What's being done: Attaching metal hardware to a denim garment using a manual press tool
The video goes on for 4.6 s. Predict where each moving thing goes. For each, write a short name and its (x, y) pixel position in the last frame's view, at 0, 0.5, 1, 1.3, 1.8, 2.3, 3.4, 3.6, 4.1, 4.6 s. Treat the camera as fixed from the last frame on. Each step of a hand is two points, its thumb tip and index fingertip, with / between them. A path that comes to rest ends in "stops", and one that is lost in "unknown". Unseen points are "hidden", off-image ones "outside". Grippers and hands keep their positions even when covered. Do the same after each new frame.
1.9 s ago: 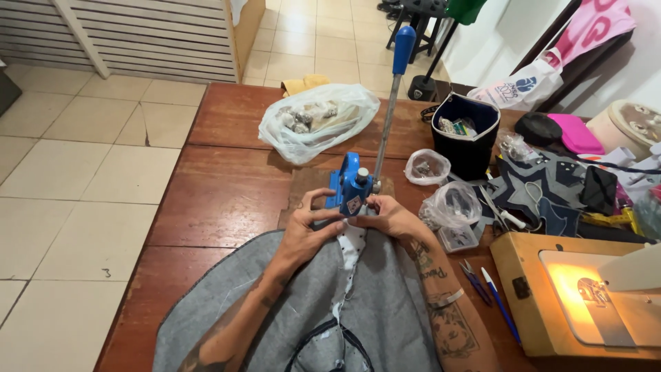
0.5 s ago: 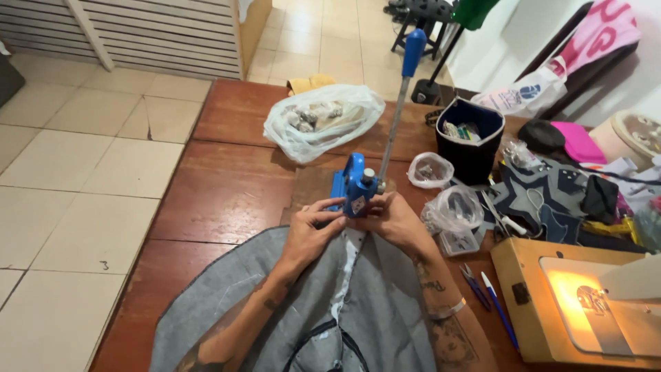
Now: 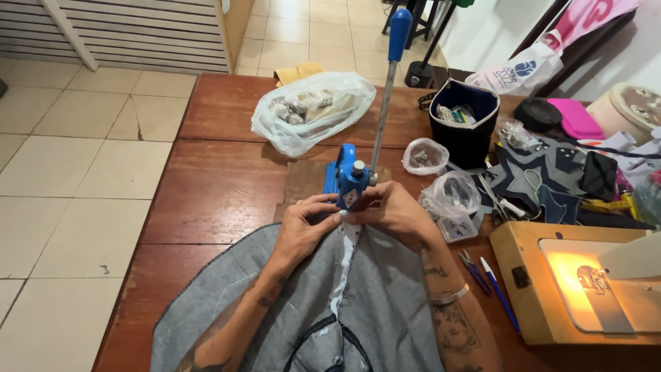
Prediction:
dark denim skirt with light blue trim: (312, 300) (314, 297) (313, 298) (312, 303) (318, 302) (318, 300) (311, 306) (303, 311) (289, 312) (295, 295)
small metal eyelet washer: hidden hidden hidden (379, 198) (384, 196) (375, 188) (344, 212) hidden hidden hidden
left hand: (342, 218)/(342, 208) (343, 219)/(343, 208) (343, 218)/(343, 207) (343, 217)/(343, 207) (342, 218)/(342, 208) (343, 218)/(343, 208) (342, 219)/(342, 206) (342, 219)/(343, 206) (343, 221)/(344, 204) (324, 217)/(323, 192)
right hand: (341, 223)/(348, 211) (375, 186)/(382, 179) (373, 186)/(373, 179) (385, 202)/(381, 195) (383, 198)/(396, 195) (373, 193)/(373, 187) (341, 217)/(341, 206) (339, 218)/(339, 205) (333, 221)/(337, 207) (342, 217)/(340, 199)

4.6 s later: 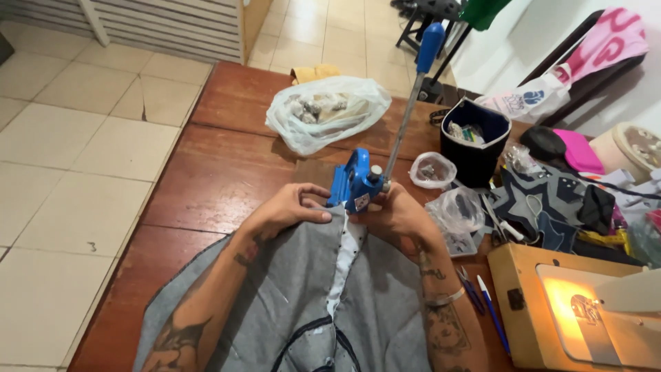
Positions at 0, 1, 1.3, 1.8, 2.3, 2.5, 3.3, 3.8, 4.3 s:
dark denim skirt with light blue trim: (310, 295) (353, 331) (341, 311) (372, 336) (372, 336) (372, 336) (338, 302) outside outside
blue-handled metal press lever: (417, 83) (449, 201) (415, 267) (380, 282) (432, 94) (428, 89) stops
left hand: (330, 219)/(330, 195) (461, 197)/(497, 197) (412, 353)/(432, 341) (387, 347)/(386, 363) (453, 31)/(463, 24) (419, 64)/(419, 79) (337, 210)/(333, 206) (304, 282)/(297, 268) outside
right hand: (348, 222)/(349, 203) (358, 218)/(360, 214) (362, 216)/(364, 224) (372, 219)/(368, 215) (385, 222)/(385, 217) (367, 221)/(364, 208) (361, 210)/(366, 185) (391, 285)/(389, 264) outside

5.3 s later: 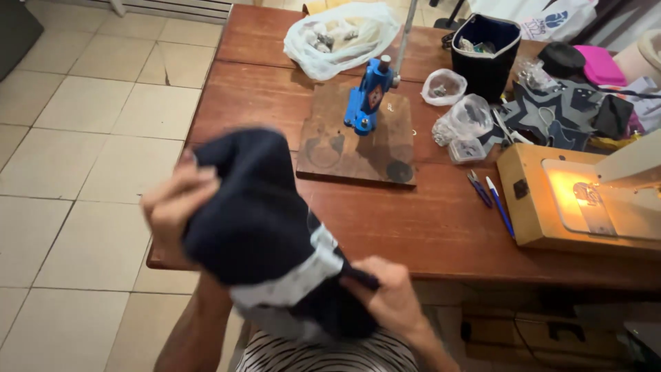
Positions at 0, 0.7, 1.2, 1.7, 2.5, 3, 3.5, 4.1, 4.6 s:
dark denim skirt with light blue trim: (274, 232) (351, 223) (325, 231) (340, 243) (313, 248) (327, 253) (315, 290) (421, 317) hidden
left hand: (211, 200)/(211, 186) (203, 236)/(214, 227) (266, 242)/(303, 227) (264, 231)/(279, 222) (244, 150)/(271, 138) (330, 252)/(338, 210) (292, 262)/(286, 227) (211, 139)/(228, 124) (238, 60)/outside
right hand: (343, 283)/(345, 272) (385, 286)/(370, 267) (361, 262)/(346, 238) (403, 256)/(394, 254) (393, 247)/(385, 231) (390, 249)/(381, 232) (416, 269)/(400, 249) (526, 175)/(518, 132) (540, 103)/(584, 24)

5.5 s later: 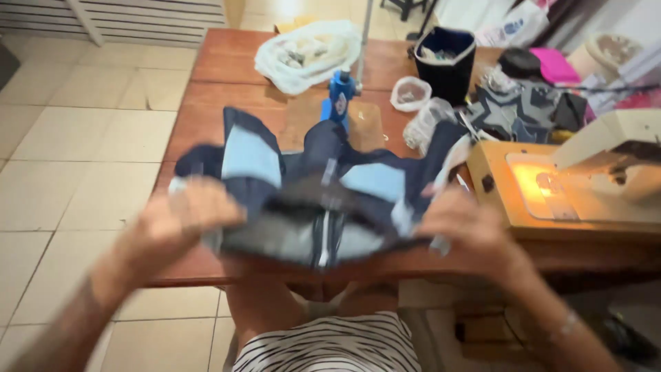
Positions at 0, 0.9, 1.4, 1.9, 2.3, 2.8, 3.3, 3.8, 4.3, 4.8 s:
dark denim skirt with light blue trim: (320, 191) (309, 223) (301, 221) (307, 235) (305, 250) (327, 247) (334, 255) (317, 242) stops
left hand: (223, 216)/(240, 214) (202, 274)/(243, 255) (174, 216)/(200, 241) (154, 182)/(158, 184) (223, 202)/(211, 181) (376, 207)/(374, 203) (367, 185)/(370, 179) (168, 209)/(167, 190) (256, 267)/(253, 235) (249, 231)/(244, 198)
right hand: (422, 237)/(416, 233) (391, 286)/(378, 280) (429, 236)/(422, 225) (441, 177)/(437, 191) (403, 234)/(404, 216) (423, 254)/(425, 243) (461, 242)/(470, 237) (395, 238)/(397, 223) (341, 247)/(341, 212) (360, 235)/(363, 202)

